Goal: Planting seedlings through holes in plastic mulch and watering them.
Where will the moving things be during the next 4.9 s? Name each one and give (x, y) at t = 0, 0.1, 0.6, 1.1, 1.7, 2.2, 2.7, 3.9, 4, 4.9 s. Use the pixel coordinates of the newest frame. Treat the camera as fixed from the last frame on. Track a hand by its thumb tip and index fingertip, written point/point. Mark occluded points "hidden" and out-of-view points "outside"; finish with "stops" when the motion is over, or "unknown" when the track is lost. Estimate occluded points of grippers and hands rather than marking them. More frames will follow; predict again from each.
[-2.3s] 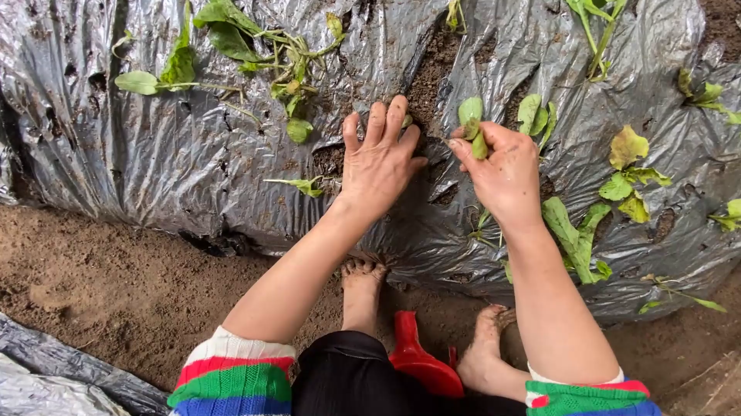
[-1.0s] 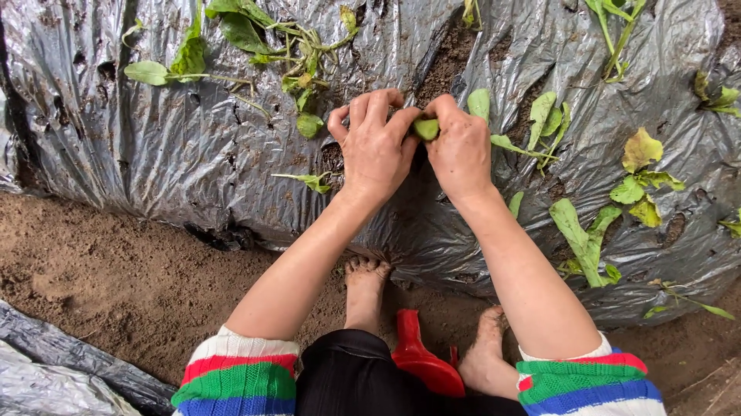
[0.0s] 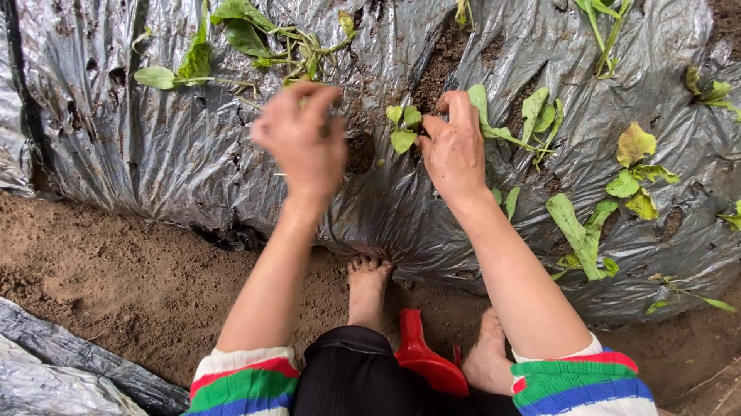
tiny crumpled seedling: hidden hidden (277, 112) (335, 164) (382, 206) (393, 222) hidden hidden (384, 222) (387, 221)
left hand: (323, 107)/(334, 85) (292, 96)/(291, 66) (281, 113)/(277, 113) (366, 212)/(369, 209) (371, 209)/(376, 207) (383, 215)/(389, 214) (390, 218)/(388, 223) (378, 222)/(379, 218) (377, 224)/(380, 216) (312, 183)/(320, 169)
right hand: (438, 119)/(438, 109) (426, 146)/(424, 114) (401, 227)/(399, 219) (388, 245)/(394, 212) (385, 249)/(386, 218) (400, 249)/(397, 234) (405, 239)/(398, 225) (360, 167)/(356, 169) (370, 179)/(361, 177) (414, 223)/(406, 213)

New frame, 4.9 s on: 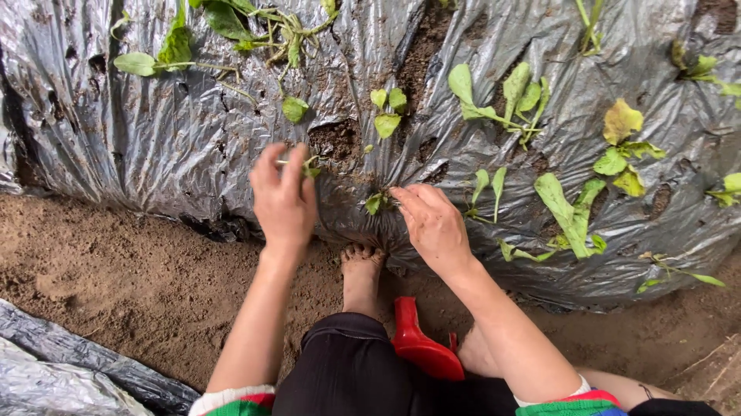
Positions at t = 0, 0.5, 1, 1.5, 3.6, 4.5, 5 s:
seedling with yellow-green leaves: hidden hidden hidden hidden hidden (249, 49) outside
small slender seedling with pale stem: (308, 169) (232, 104) stops
left hand: (299, 168)/(306, 153) (191, 200)/(84, 168) (180, 330)/(142, 307) outside (171, 150)/(153, 124) (267, 63)/(277, 55) outside
right hand: (402, 205)/(394, 195) (535, 246)/(525, 207) outside (734, 292)/outside unknown

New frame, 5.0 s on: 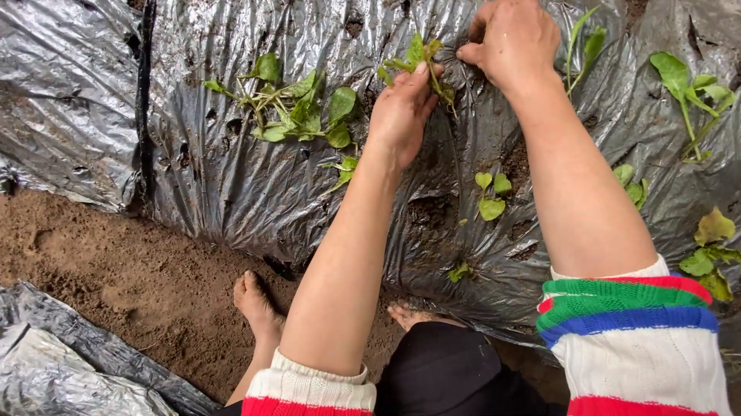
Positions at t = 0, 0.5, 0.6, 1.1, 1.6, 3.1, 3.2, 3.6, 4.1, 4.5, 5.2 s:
seedling with yellow-green leaves: (417, 58) (416, 55) (415, 51) (472, 18) (470, 36) (447, 54) stops
large seedling with dark leaves: (313, 112) (313, 112) (313, 112) (313, 112) (313, 112) (299, 99) (300, 95) (282, 73) (245, 86) (333, 153) (336, 161)
left hand: (421, 69)/(431, 65) (427, 67)/(439, 68) (431, 63)/(439, 63) (463, 87)/(441, 41) (455, 134)/(454, 87) (311, 233)/(306, 205) (310, 231)/(305, 204) (315, 220)/(312, 194) (336, 200)/(340, 178) (359, 212)/(360, 206) (357, 181)/(366, 180)
right hand: (459, 50)/(475, 39) (461, 51)/(471, 24) (463, 54)/(467, 24) (460, 41)/(463, 29) (459, 50)/(473, 36) (335, 78)/(344, 86) (338, 68)/(346, 73) (286, 76)/(289, 84) (269, 96)/(289, 86) (373, 247)/(379, 234) (406, 172)/(415, 161)

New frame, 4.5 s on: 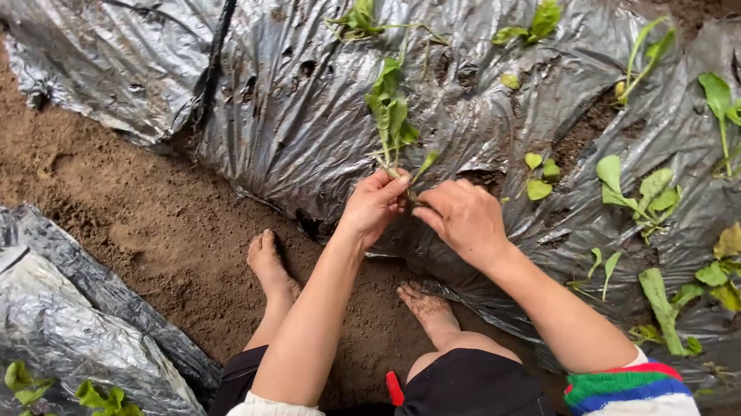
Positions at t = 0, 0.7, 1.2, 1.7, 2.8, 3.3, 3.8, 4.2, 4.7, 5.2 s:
large seedling with dark leaves: (393, 116) (406, 118) (414, 118) (413, 118) (474, 68) (466, 70) (463, 68) (462, 69) (468, 66) (468, 66)
left hand: (407, 177)/(407, 173) (417, 142)/(424, 144) (430, 127)/(438, 131) (429, 127)/(438, 131) (450, 134)/(454, 74) (449, 135)/(452, 78) (446, 136)/(455, 81) (443, 138)/(459, 88) (361, 142)/(365, 124) (358, 140)/(360, 135)
right hand: (419, 210)/(425, 199) (461, 144)/(469, 136) (458, 149)/(469, 141) (459, 148)/(470, 142) (478, 118)/(481, 115) (471, 117)/(476, 112) (476, 122)/(484, 129) (479, 117)/(482, 127) (479, 115)/(479, 104) (384, 51)/(378, 7)

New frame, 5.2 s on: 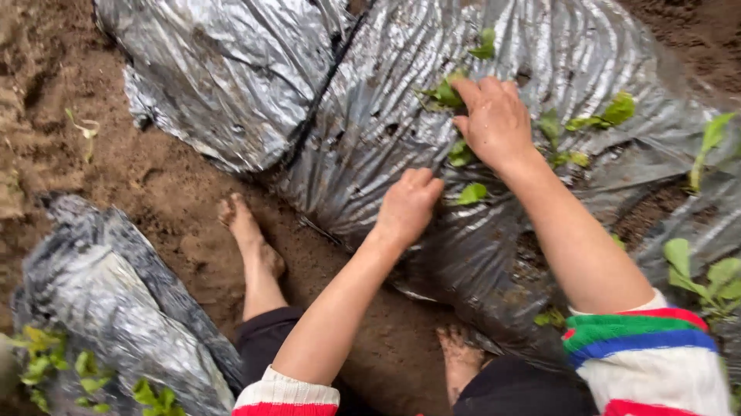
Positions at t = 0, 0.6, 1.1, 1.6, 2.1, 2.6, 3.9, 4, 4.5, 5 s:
seedling with oval green leaves: (448, 92) (461, 16) (430, 52) outside (383, 37) (446, 65) (468, 158) (479, 149) (516, 202) (505, 200)
left hand: (427, 195)/(431, 192) (360, 72)/(349, 13) (403, 68)/(429, 36) (385, 71)/(409, 42) (365, 51)/(383, 46) (414, 115)/(454, 88) (454, 190)/(447, 191) (468, 160)/(463, 164) (519, 230)/(518, 229) (512, 223)/(515, 222)
right hand: (462, 120)/(462, 84) (456, 53)/(449, 34) (457, 82)/(459, 74) (398, 36)/(408, 41) (435, 54)/(447, 39) (449, 82)/(449, 95) (436, 231)/(439, 225) (441, 247)/(446, 242) (476, 255)/(480, 251) (467, 255)/(473, 256)

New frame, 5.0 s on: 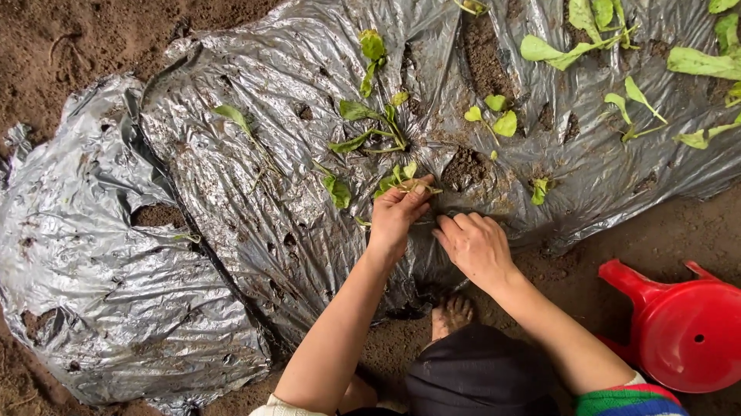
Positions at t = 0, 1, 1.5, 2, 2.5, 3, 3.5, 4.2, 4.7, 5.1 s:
seedling with oval green leaves: (399, 179) (401, 192) (436, 204) (440, 200) (441, 196) (440, 198) (440, 198) (440, 198) hidden hidden
thin seedling with one pale leaf: (233, 117) (233, 117) (233, 117) (233, 117) (233, 117) (233, 117) (233, 117) (223, 131) (41, 218) (64, 205)
seedling with a crinkled green leaf: (337, 191) (337, 191) (337, 191) (337, 191) (337, 191) (338, 192) (382, 201) (87, 267) (15, 255) (15, 255)
left hand: (424, 185)/(428, 177) (441, 213)/(439, 208) (441, 224)/(435, 230) (437, 226)/(436, 228) (436, 223)/(440, 221) (326, 200)/(330, 182) (368, 211)/(378, 206) (73, 276)/(76, 267) outside outside
right hand: (437, 232)/(443, 225) (452, 242)/(447, 230) (451, 231)/(453, 225) (445, 228)/(453, 233) (444, 229)/(455, 232) (462, 227)/(463, 218) (476, 212)/(474, 199) (275, 178)/(280, 169) (105, 247)/(96, 224) (119, 236)/(118, 214)

